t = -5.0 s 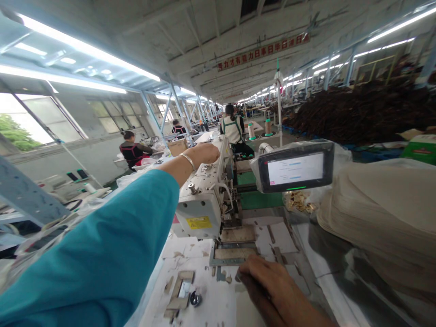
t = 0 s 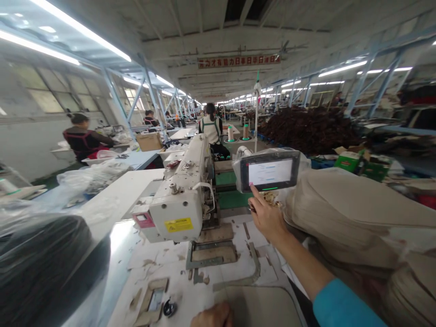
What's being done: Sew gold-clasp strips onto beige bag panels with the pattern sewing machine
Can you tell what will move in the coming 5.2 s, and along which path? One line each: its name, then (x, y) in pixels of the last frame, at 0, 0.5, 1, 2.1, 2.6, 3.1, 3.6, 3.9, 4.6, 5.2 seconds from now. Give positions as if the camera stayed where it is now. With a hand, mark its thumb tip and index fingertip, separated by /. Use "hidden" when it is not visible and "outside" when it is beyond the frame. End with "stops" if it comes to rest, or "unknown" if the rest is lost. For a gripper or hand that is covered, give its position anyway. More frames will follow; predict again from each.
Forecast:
pink-handled thread snips: hidden hidden (241, 219) (249, 211) (248, 204) (212, 153) (210, 146) (208, 152) (193, 165) (192, 166)
right hand: (254, 208)/(250, 206) (243, 216)/(237, 217) (227, 217)/(222, 222) (233, 211)/(229, 217) (234, 204)/(229, 211) (193, 158)/(199, 151) (195, 147)/(201, 149) (195, 157)/(198, 157) (194, 165)/(185, 161) (197, 166)/(187, 164)

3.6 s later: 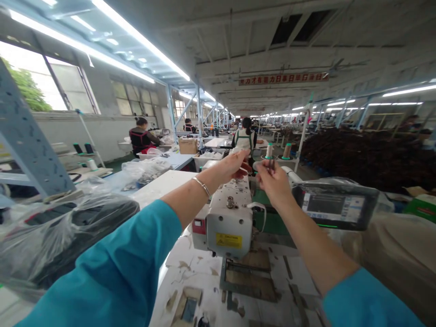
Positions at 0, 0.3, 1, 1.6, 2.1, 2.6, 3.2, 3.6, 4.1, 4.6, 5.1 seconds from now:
pink-handled thread snips: (272, 166) (263, 171) (241, 179) (241, 180) (269, 165) (271, 184) (272, 196) (274, 199) hidden hidden hidden
left hand: (248, 151)/(247, 160) (238, 148)/(234, 152) (221, 146)/(220, 151) (224, 149)/(222, 152) (258, 179)/(256, 169) (237, 170)/(237, 174) (235, 172)/(234, 176) (236, 174)/(233, 177) (237, 172)/(237, 176) stops
right hand: (257, 165)/(259, 167) (249, 173)/(250, 173) (244, 179)/(234, 174) (246, 181)/(235, 177) (251, 169)/(251, 171) (261, 186)/(258, 189) (262, 195)/(260, 200) (264, 196)/(262, 201) (264, 196)/(262, 201) (264, 195)/(261, 200) (262, 193)/(259, 198)

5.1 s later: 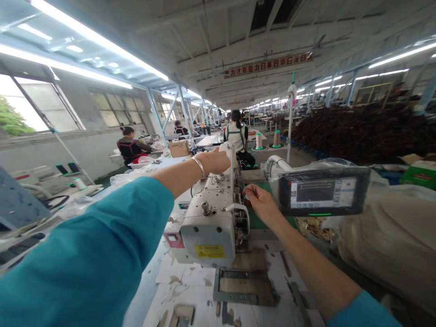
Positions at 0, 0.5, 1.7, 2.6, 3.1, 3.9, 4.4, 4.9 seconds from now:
right hand: (246, 190)/(243, 196) (244, 189)/(242, 194) (241, 189)/(237, 194) (240, 189)/(239, 195) (241, 188)/(240, 193) (239, 187)/(238, 192) stops

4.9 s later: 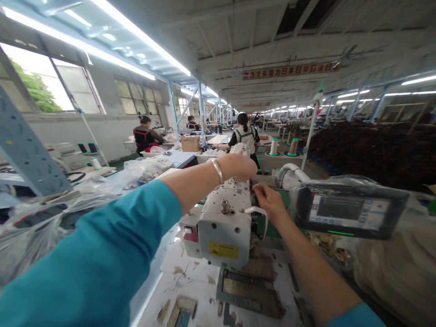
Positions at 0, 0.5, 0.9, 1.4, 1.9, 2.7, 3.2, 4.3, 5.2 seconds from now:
pink-handled thread snips: hidden hidden hidden (280, 187) (269, 190) (243, 179) (234, 183) (227, 206) (227, 206)
small thread bobbin: hidden hidden hidden hidden hidden (228, 154) (208, 151) outside outside
left hand: (238, 173)/(242, 177) (238, 172)/(241, 176) (227, 176)/(229, 178) (236, 165)/(240, 169) (264, 179)/(269, 174) (234, 150)/(231, 155) (216, 150)/(222, 155) outside outside
right hand: (257, 190)/(254, 195) (256, 189)/(253, 194) (262, 196)/(260, 202) (264, 185)/(263, 192) (259, 170)/(254, 174) (241, 180)/(243, 177) (228, 186)/(232, 184) outside/(189, 324) outside

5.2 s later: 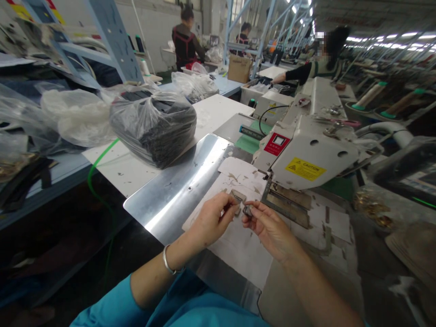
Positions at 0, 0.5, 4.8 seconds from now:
left hand: (237, 207)/(236, 211) (240, 221)/(242, 224) (16, 292)/outside
right hand: (250, 207)/(248, 205) (249, 207)/(246, 202) (149, 225)/(141, 201)

